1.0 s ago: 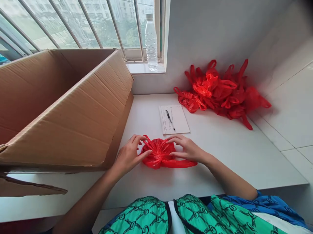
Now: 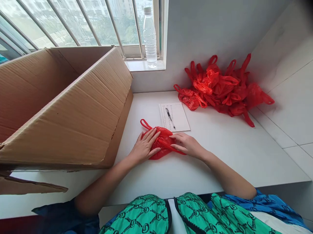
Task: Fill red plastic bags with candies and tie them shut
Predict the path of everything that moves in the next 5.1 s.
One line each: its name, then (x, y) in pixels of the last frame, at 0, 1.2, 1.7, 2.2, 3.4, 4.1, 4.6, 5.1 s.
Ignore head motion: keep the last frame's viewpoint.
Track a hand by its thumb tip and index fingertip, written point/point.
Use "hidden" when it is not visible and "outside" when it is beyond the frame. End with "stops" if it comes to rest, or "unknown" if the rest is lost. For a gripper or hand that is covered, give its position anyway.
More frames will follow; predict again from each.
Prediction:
small knotted red plastic bag: (159, 142) (160, 144) (159, 142) hidden hidden (158, 145) (162, 145) (169, 141)
left hand: (161, 150)/(162, 134) (161, 149)/(161, 133) (163, 157)/(160, 134) unknown
right hand: (172, 146)/(169, 139) (163, 149)/(161, 132) (160, 152)/(160, 134) unknown

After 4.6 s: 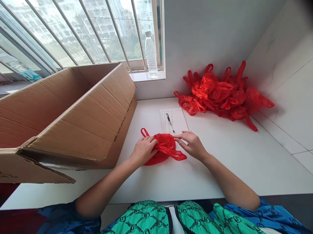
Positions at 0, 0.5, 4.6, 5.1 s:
small knotted red plastic bag: (161, 148) (165, 142) hidden hidden
knotted red plastic bag with looped handles: (190, 105) (190, 105) (189, 104) (164, 142)
left hand: (157, 147)/(157, 147) (158, 129)/(160, 130) unknown
right hand: (177, 140)/(172, 139) (179, 144)/(168, 136) (195, 102)/(194, 99) (174, 132)/(170, 127)

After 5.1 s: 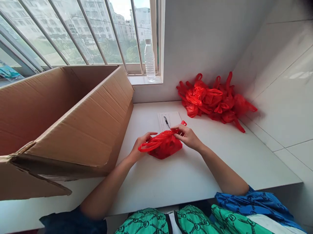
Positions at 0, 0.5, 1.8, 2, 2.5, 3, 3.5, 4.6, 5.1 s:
knotted red plastic bag with looped handles: (164, 145) (164, 143) (161, 146) (161, 146) (165, 150) (165, 150) (161, 146) (158, 152) (159, 152)
left hand: (156, 142)/(157, 134) (157, 148)/(160, 144) (163, 153)/(163, 138) (162, 153)/(162, 139) (153, 145)/(160, 145) (152, 139)/(155, 137) (160, 144)/(161, 144) (157, 139)/(156, 149) (154, 138)/(160, 139)
right hand: (175, 134)/(171, 130) (172, 142)/(170, 140) (162, 152)/(162, 137) (162, 152)/(162, 138) (167, 149)/(162, 142) (165, 145)/(163, 136) (169, 138)/(165, 134) (166, 142)/(161, 143) (167, 143)/(163, 139)

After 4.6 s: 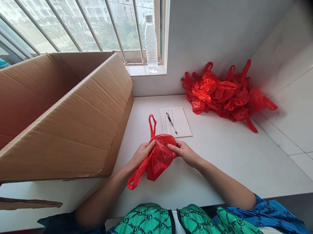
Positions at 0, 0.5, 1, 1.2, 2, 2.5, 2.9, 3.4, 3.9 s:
left hand: (158, 140)/(157, 151) (155, 139)/(162, 139) (160, 144)/(163, 142) (161, 144)/(163, 142) (155, 143)/(156, 138) (156, 145)/(158, 138) (158, 149)/(157, 132) (161, 154)/(161, 140) (148, 147)/(147, 142)
right hand: (169, 144)/(163, 144) (170, 146)/(165, 140) (169, 150)/(165, 139) (169, 151)/(165, 140) (170, 149)/(168, 140) (168, 154)/(166, 149) (163, 157)/(163, 137) (161, 161)/(161, 142) (171, 148)/(168, 138)

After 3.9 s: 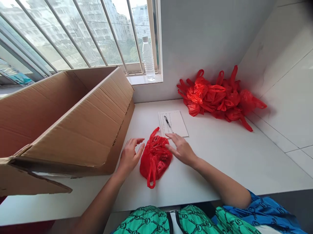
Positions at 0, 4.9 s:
left hand: (146, 145)/(146, 142) (140, 156)/(145, 154)
right hand: (166, 146)/(164, 137) (217, 80)/(209, 81)

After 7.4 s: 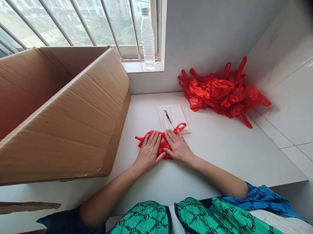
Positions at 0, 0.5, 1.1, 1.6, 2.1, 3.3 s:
knotted red plastic bag of candies: (162, 145) (162, 145) (162, 153) (159, 140) (160, 151) (162, 152)
left hand: (166, 153)/(162, 136) (165, 153)/(162, 136) (157, 143)/(159, 141) (152, 140)/(152, 138) (157, 146)/(154, 149) (153, 142)/(150, 141)
right hand: (164, 149)/(165, 134) (164, 149)/(164, 134) (172, 143)/(172, 145) (171, 143)/(180, 148) (169, 146)/(171, 147) (176, 146)/(171, 142)

